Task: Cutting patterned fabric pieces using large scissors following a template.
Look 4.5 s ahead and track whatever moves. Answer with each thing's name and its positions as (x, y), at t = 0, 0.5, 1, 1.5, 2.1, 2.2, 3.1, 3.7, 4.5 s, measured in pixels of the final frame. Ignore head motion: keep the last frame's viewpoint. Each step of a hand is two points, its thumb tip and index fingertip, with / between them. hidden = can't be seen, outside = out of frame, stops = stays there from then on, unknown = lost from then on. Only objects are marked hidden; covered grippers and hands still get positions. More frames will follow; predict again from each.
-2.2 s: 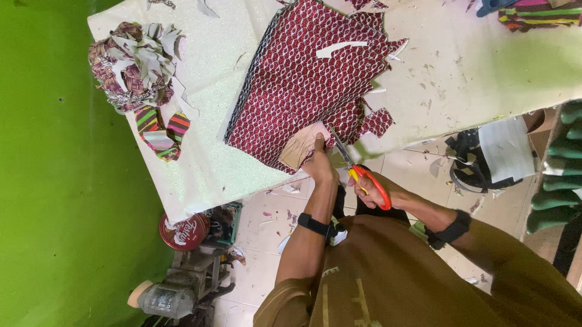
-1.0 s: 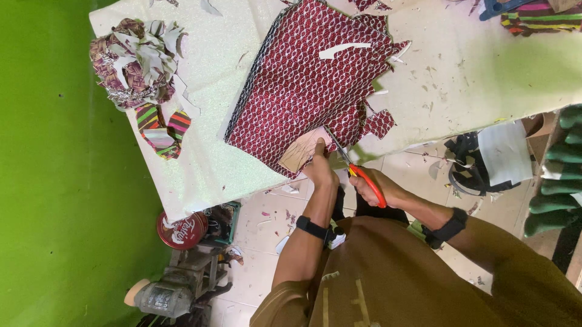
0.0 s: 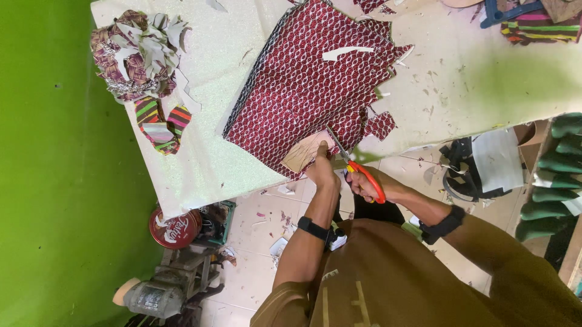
large red and yellow handled scissors: (353, 164) (350, 164) (350, 162) (353, 165) (350, 160) (349, 160) (348, 158) (349, 156) (393, 148)
tan cardboard template: (306, 152) (305, 151) (303, 151) (301, 151) (305, 153) (305, 153) (306, 155) (308, 153) (288, 128)
maroon patterned fabric sheet: (311, 85) (310, 86) (308, 86) (308, 85) (310, 86) (311, 86) (309, 86) (311, 86) (313, 73)
left hand: (324, 145)/(314, 142) (324, 145)/(311, 142) (322, 144)/(313, 142) (318, 145)/(312, 143) (324, 146)/(315, 144) (324, 147)/(314, 143) (324, 147)/(316, 142) (325, 146)/(315, 143) (309, 126)/(298, 120)
right hand: (351, 173)/(348, 181) (347, 172)/(350, 183) (347, 165)/(352, 180) (354, 167)/(350, 183) (348, 161)/(347, 178) (347, 162)/(348, 178) (346, 161)/(348, 177) (347, 158)/(351, 174) (395, 167)/(396, 165)

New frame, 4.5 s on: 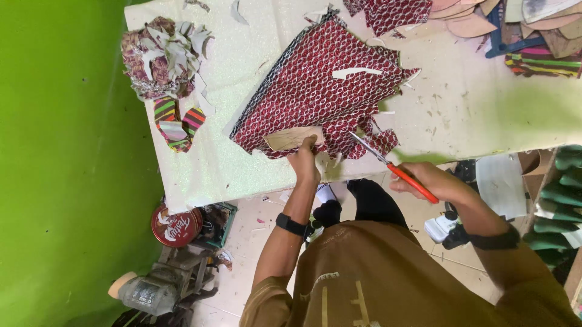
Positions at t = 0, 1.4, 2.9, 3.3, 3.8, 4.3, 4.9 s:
large red and yellow handled scissors: (392, 167) (416, 122) (316, 130) (327, 134) (316, 131) (311, 132) (303, 126)
tan cardboard template: (294, 138) (238, 120) (264, 146) (264, 145) (264, 144) (263, 146) (268, 145)
maroon patterned fabric sheet: (323, 90) (297, 91) (299, 93) (298, 92) stops
left hand: (314, 138)/(304, 132) (252, 129)/(251, 128) (281, 147)/(283, 148) (281, 148)/(285, 148) (282, 145)/(281, 145) (281, 146)/(281, 146) (287, 147)/(286, 143)
right hand: (392, 185)/(394, 184) (429, 134)/(411, 136) (323, 122)/(334, 142) (330, 131)/(340, 139) (317, 136)/(331, 142) (315, 137)/(323, 140) (306, 125)/(316, 137)

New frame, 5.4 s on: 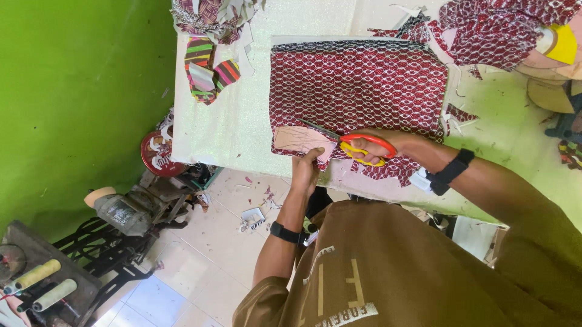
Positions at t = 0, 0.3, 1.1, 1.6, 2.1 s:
large red and yellow handled scissors: (346, 141) (346, 140) (363, 126) (331, 128) (326, 131)
left hand: (321, 150)/(322, 149) (321, 151)/(323, 149) (318, 148)/(320, 143) (322, 152)/(321, 145) (298, 144)/(297, 138)
right hand: (352, 145)/(355, 155) (350, 143)/(355, 155) (359, 149)/(363, 140) (326, 148)/(332, 135) (321, 153)/(329, 140)

